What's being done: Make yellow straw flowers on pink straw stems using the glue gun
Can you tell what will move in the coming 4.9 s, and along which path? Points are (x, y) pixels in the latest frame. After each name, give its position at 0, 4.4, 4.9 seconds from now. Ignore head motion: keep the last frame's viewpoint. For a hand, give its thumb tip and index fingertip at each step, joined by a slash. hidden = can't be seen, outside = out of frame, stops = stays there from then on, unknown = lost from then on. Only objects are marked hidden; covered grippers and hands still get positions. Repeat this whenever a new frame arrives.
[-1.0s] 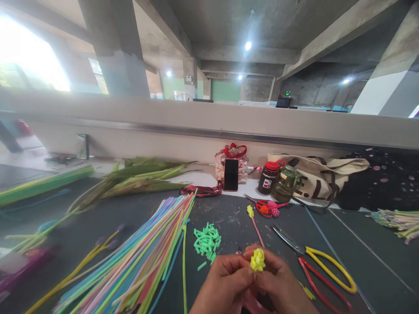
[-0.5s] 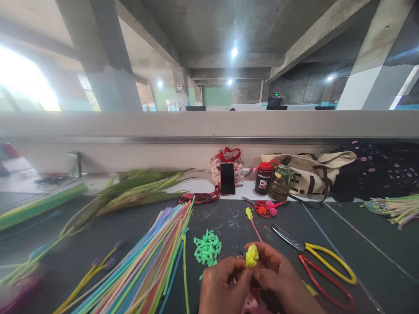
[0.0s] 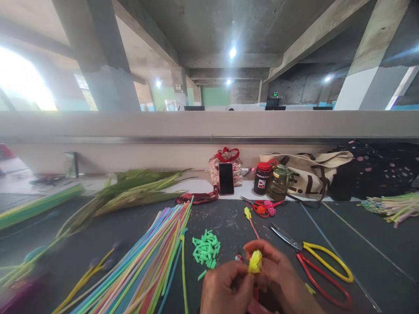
yellow straw flower on pink stem: (255, 263) (259, 237) (250, 248)
left hand: (247, 274)/(254, 280) (243, 246)/(244, 244) (256, 261)/(248, 258)
right hand: (255, 259)/(248, 251) (255, 263)/(257, 280) unknown

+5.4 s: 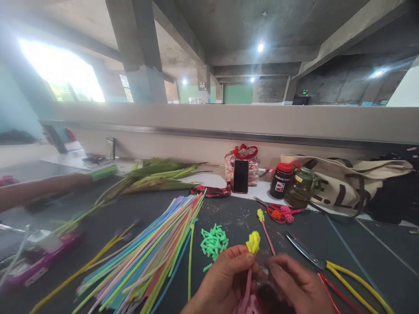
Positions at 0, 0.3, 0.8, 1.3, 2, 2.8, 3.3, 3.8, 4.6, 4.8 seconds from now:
yellow straw flower on pink stem: (253, 246) (270, 263) (273, 266) (251, 242) (279, 279) (275, 269) (272, 263) (277, 274) (277, 269) (274, 268)
left hand: (257, 259)/(251, 263) (271, 276)/(263, 270) (270, 279)/(269, 275) (251, 249)/(248, 260) (274, 289)/(268, 296) unknown

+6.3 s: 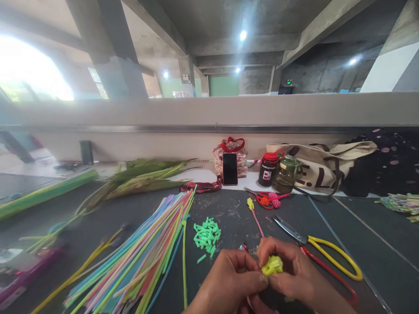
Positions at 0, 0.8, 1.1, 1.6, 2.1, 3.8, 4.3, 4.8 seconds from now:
yellow straw flower on pink stem: (272, 267) (268, 259) (267, 267) (241, 238) (209, 215) (227, 220) (228, 220) (220, 216)
pink glue gun: (258, 306) (258, 306) (258, 306) (258, 306) (238, 286) hidden hidden hidden
left hand: (269, 281)/(260, 281) (259, 252)/(268, 279) (266, 276)/(277, 286) (247, 248)/(244, 257) (212, 222)/(214, 226) (232, 229)/(231, 236) (231, 228)/(231, 235) (223, 222)/(225, 224)
right hand: (265, 284)/(267, 275) (270, 244)/(261, 245) (270, 254)/(257, 255) (249, 265)/(249, 273) (257, 282)/(239, 254) unknown

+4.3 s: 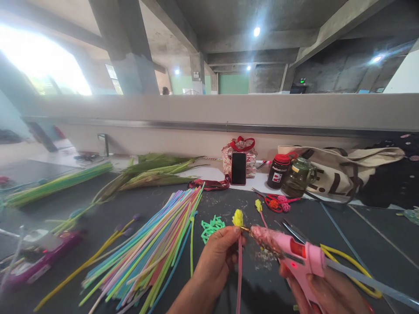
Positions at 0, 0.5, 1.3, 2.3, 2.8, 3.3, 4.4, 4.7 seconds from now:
yellow straw flower on pink stem: (238, 221) (230, 216) (236, 221) (249, 234) (253, 237) (256, 239) (259, 246) (256, 242)
small yellow straw piece: hidden hidden (297, 271) (262, 251) (261, 249) (261, 247) hidden hidden
left hand: (241, 229)/(241, 235) (233, 222)/(235, 224) (239, 230)/(241, 231) (252, 241)/(254, 255) (254, 245)/(255, 261) (258, 249)/(257, 262) (263, 256)/(258, 272) (260, 251)/(255, 265)

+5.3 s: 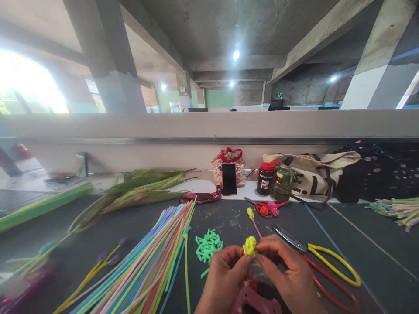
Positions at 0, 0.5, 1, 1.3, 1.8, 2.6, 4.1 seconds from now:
yellow straw flower on pink stem: (249, 249) (251, 250) (251, 252) (246, 244) (241, 245) (252, 248) (261, 250)
left hand: (257, 255)/(252, 269) (256, 259)/(248, 275) (256, 262)/(249, 275) (250, 253)/(245, 269) (244, 257)/(245, 266) (247, 258)/(244, 266) (252, 265)/(255, 270)
right hand: (258, 256)/(257, 258) (258, 256)/(260, 264) (256, 256)/(258, 261) (256, 256)/(258, 257) (256, 251)/(253, 253) (254, 263)/(254, 257) (261, 254)/(256, 236)

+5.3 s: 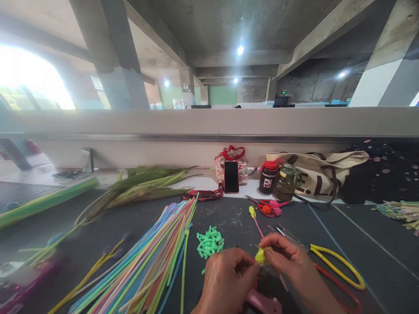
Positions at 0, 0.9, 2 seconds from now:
yellow straw flower on pink stem: (261, 257) (236, 229) (233, 226)
left hand: (250, 269)/(256, 273) (243, 244)/(241, 250) (239, 239)/(237, 250)
right hand: (264, 250)/(261, 251) (254, 254)/(253, 268) (254, 224)/(255, 225)

